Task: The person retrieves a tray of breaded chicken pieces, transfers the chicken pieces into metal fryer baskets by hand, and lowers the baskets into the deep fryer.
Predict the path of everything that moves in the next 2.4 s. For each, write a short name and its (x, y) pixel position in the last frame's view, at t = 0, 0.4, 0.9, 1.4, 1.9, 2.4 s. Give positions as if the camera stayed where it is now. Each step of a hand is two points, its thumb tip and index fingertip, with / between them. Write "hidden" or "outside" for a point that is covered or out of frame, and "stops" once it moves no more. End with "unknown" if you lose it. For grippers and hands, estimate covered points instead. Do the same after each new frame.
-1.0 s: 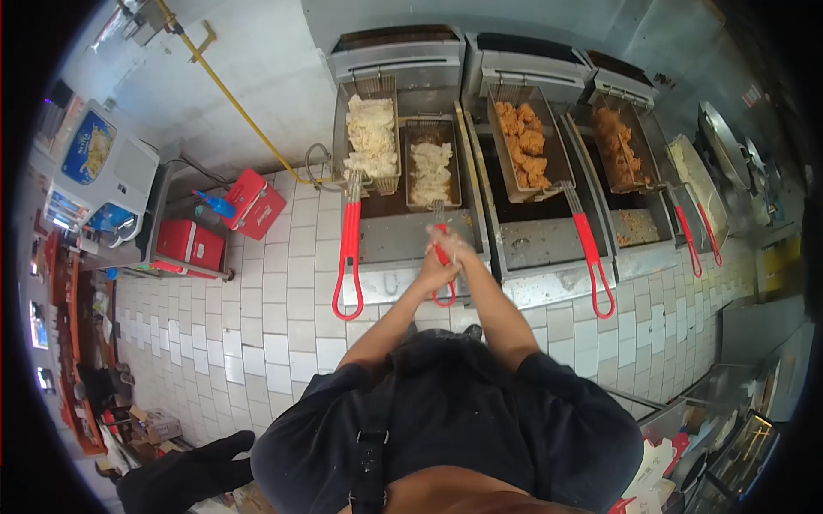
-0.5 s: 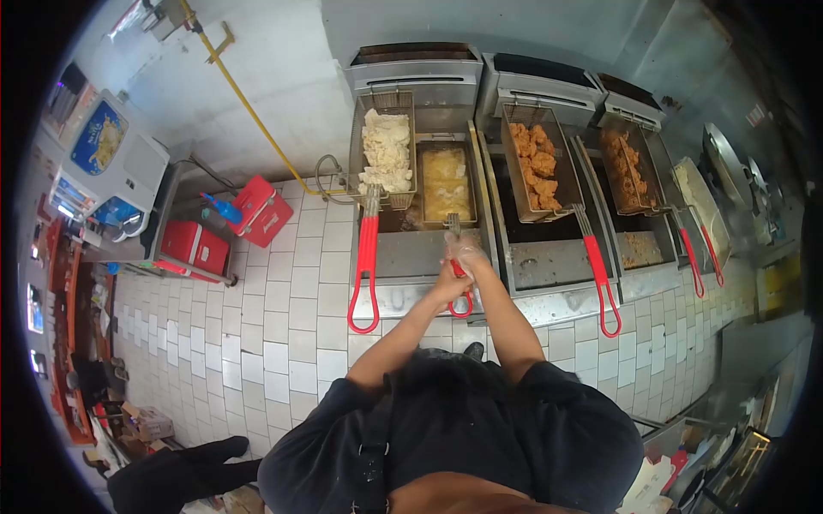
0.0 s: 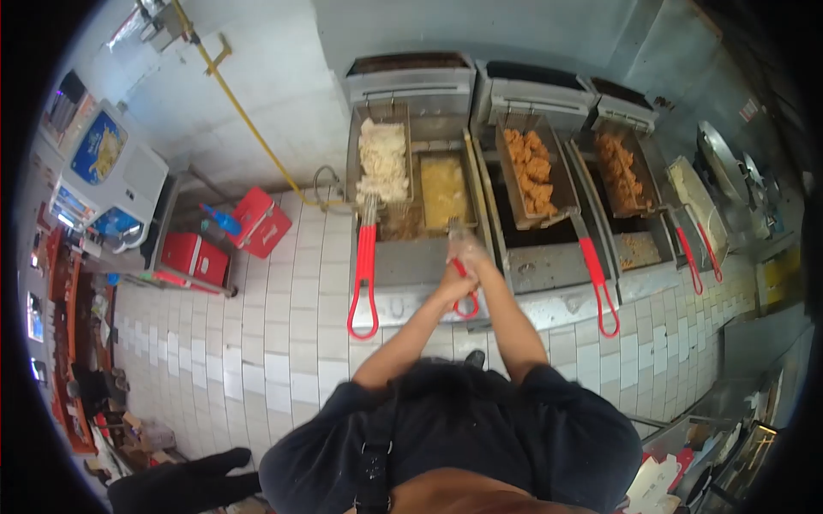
red-handled fryer basket of breaded chicken: (381, 170) (381, 170) (381, 170) (373, 165) (385, 205) (388, 202)
left hand: (478, 276)/(477, 265) (470, 275)/(468, 267) (373, 273)/(397, 268) (387, 285)/(378, 269) (398, 303)/(392, 290) (396, 298)/(396, 306)
right hand: (446, 242)/(449, 239) (445, 231)/(447, 232) (438, 240)/(444, 231) (339, 230)/(346, 238) (368, 263)/(372, 267) (467, 294)/(473, 296)

